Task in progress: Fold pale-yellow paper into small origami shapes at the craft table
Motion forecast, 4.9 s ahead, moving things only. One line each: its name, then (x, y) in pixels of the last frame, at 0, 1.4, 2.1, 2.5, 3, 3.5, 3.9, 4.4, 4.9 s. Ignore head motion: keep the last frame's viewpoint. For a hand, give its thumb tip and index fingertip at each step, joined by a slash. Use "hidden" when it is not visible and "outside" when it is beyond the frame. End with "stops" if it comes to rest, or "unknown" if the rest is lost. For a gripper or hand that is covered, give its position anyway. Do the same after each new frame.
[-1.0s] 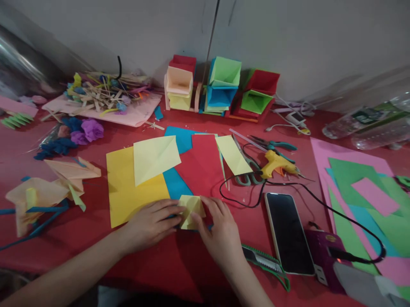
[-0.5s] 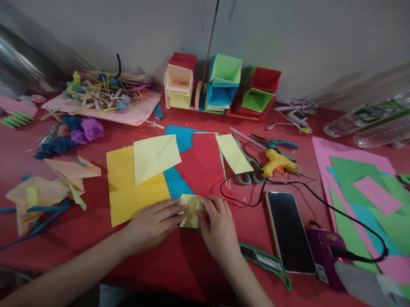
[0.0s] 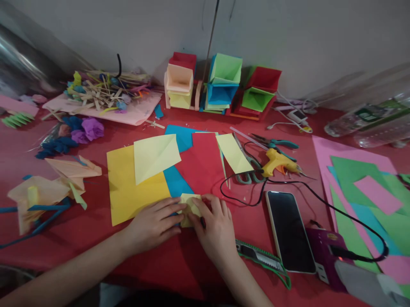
left hand: (180, 228)/(183, 219) (172, 241)/(184, 229) (174, 273)/(192, 226) (178, 271)/(191, 221) unknown
right hand: (194, 212)/(192, 200) (203, 220)/(195, 215) (202, 222)/(195, 220) (209, 224)/(199, 213) (206, 223)/(202, 211) (193, 228)/(191, 207) (198, 230)/(193, 215) (198, 228)/(192, 225) (200, 222)/(194, 225)

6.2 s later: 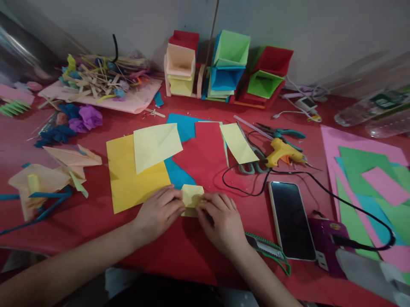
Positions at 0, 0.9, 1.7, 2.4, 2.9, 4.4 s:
left hand: (184, 207)/(185, 207) (185, 201)/(184, 204) (183, 200)/(179, 203) (182, 199)/(183, 188) (179, 211)/(188, 210) (183, 257)/(166, 191)
right hand: (199, 207)/(197, 208) (200, 205)/(203, 204) (201, 200)/(202, 204) (204, 201)/(203, 200) (198, 208)/(194, 208) (206, 200)/(204, 209)

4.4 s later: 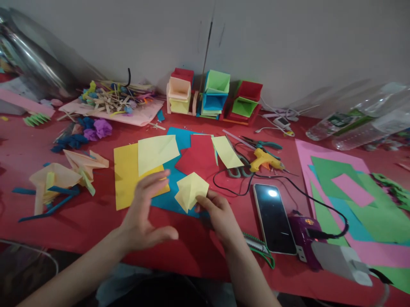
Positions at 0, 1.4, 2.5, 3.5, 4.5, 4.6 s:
left hand: (177, 230)/(166, 178) (177, 212)/(180, 200) (181, 195)/(178, 198) (179, 194)/(178, 196) (191, 235)/(192, 203) (189, 238)/(191, 203)
right hand: (198, 194)/(196, 202) (189, 208)/(185, 204) (194, 198)/(195, 202) (195, 197)/(197, 201) (195, 199)/(195, 194) (194, 199)/(196, 195)

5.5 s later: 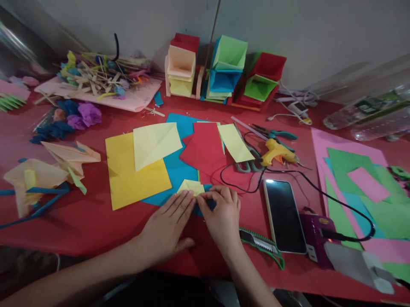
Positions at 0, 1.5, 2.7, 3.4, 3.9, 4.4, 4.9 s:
small pale-yellow origami piece: (192, 188) (195, 193) (204, 198) (204, 184) (204, 182) (206, 181) (205, 179)
left hand: (193, 239)/(196, 201) (190, 213)/(194, 199) (207, 185)/(203, 189) (203, 179)/(200, 182) (205, 182)/(196, 190) (195, 181)/(189, 176) (192, 176)/(190, 171)
right hand: (200, 197)/(202, 199) (199, 204)/(195, 204) (210, 185)/(211, 190) (215, 183)/(217, 178) (221, 183)/(219, 179) (220, 183)/(214, 180) (218, 185)/(214, 181)

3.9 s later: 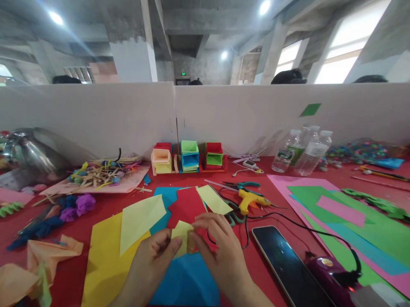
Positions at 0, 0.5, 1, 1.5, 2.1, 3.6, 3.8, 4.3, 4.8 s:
small pale-yellow origami piece: (182, 237) (183, 234) (182, 233) (185, 233) (188, 227) (177, 227) (179, 227) (182, 228) (177, 233)
left hand: (183, 237)/(178, 252) (174, 237)/(169, 235) (171, 233)/(170, 229) (176, 235)/(172, 237) (181, 247)/(186, 243) (180, 240)/(170, 207) (181, 239)/(171, 206) (178, 238)/(179, 210) (175, 237)/(181, 213)
right hand: (196, 232)/(193, 228) (195, 232)/(188, 229) (193, 235)/(189, 232) (199, 229)/(199, 230) (188, 238)/(191, 235) (179, 236)/(173, 217) (183, 235)/(177, 216) (185, 235)/(180, 213) (185, 238)/(173, 220)

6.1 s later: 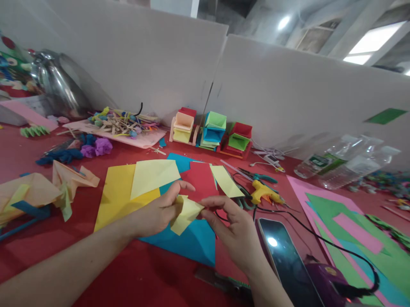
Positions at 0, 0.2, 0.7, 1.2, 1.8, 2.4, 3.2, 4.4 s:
small pale-yellow origami piece: (186, 213) (188, 208) (191, 202) (197, 198) (196, 201) (191, 202) (188, 211) (188, 210)
left hand: (186, 204)/(192, 194) (189, 197)/(185, 191) (185, 191)/(180, 189) (190, 201)/(193, 201) (192, 208)/(194, 198) (185, 188)/(194, 189) (191, 197)/(192, 200) (189, 194)/(191, 198)
right hand: (205, 210)/(200, 204) (207, 206)/(204, 208) (208, 202)/(208, 201) (212, 204)/(204, 195) (208, 207)/(200, 193) (207, 206)/(199, 199) (201, 211)/(193, 205) (203, 210)/(198, 206)

